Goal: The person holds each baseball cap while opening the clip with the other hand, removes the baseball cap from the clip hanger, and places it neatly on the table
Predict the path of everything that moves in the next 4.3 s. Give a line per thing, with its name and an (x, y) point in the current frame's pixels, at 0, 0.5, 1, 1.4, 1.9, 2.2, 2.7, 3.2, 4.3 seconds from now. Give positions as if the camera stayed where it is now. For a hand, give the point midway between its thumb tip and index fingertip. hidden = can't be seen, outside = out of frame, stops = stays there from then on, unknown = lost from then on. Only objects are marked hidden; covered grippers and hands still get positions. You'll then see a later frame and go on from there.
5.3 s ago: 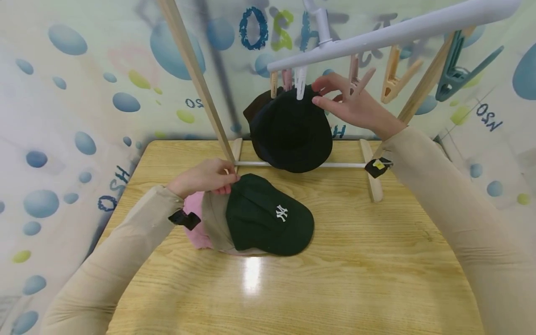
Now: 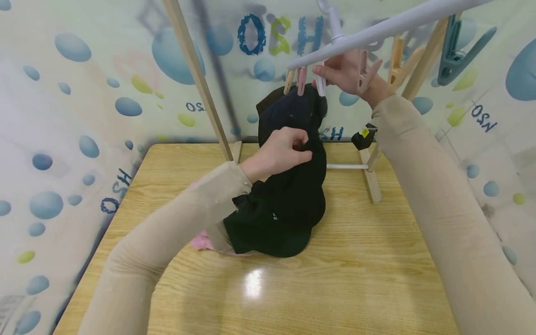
black baseball cap: (293, 193) (284, 210) (283, 212) (279, 214) (277, 212) (281, 214) (281, 215) (278, 213) (284, 214)
left hand: (302, 153) (290, 173) (272, 178) (274, 183) (262, 182) (258, 194) (247, 195) stops
right hand: (309, 63) (310, 64) (310, 64) (309, 69) (306, 76) (305, 76) (305, 84) stops

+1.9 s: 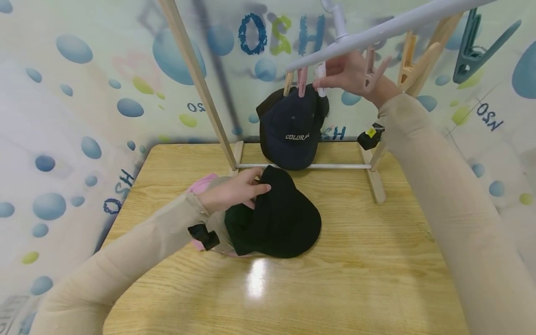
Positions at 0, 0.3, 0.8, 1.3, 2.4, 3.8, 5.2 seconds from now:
white clip hanger with colored pegs: (348, 45) (346, 45) (347, 44) (346, 45) (347, 44) (346, 43) (336, 47)
left hand: (267, 184) (263, 196) (251, 197) (249, 191) (252, 194) (249, 197) (236, 184)
right hand: (310, 75) (309, 76) (309, 84) (309, 81) (309, 84) (308, 86) (277, 79)

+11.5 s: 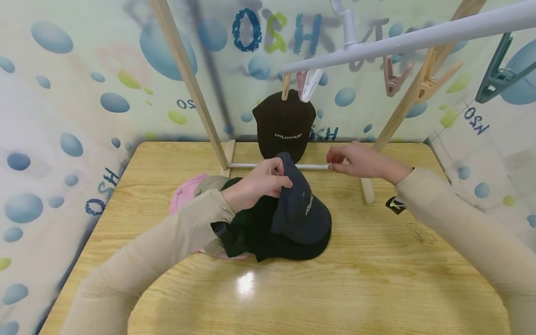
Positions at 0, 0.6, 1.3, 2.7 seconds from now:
navy baseball cap with white lettering: (301, 207) (303, 218) (300, 219) hidden
left hand: (281, 180) (271, 210) (266, 210) unknown
right hand: (325, 167) (318, 124) (301, 83) unknown

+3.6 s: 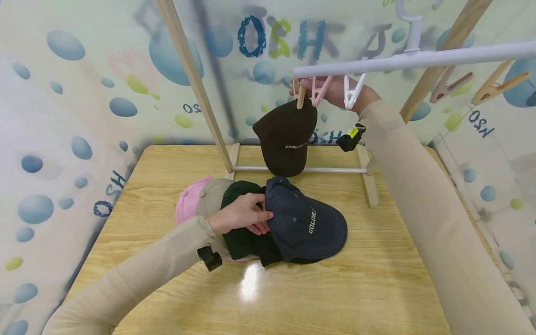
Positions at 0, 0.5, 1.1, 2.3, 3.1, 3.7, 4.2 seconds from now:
brown baseball cap: (286, 137) (286, 137) (292, 139) (289, 141) (288, 143) (273, 134) (269, 127)
white clip hanger with colored pegs: (414, 61) (418, 60) hidden (413, 60) (413, 63) (423, 61) (428, 56)
left hand: (267, 215) (255, 175) (260, 131) (293, 113) (289, 118) (273, 104) (267, 93)

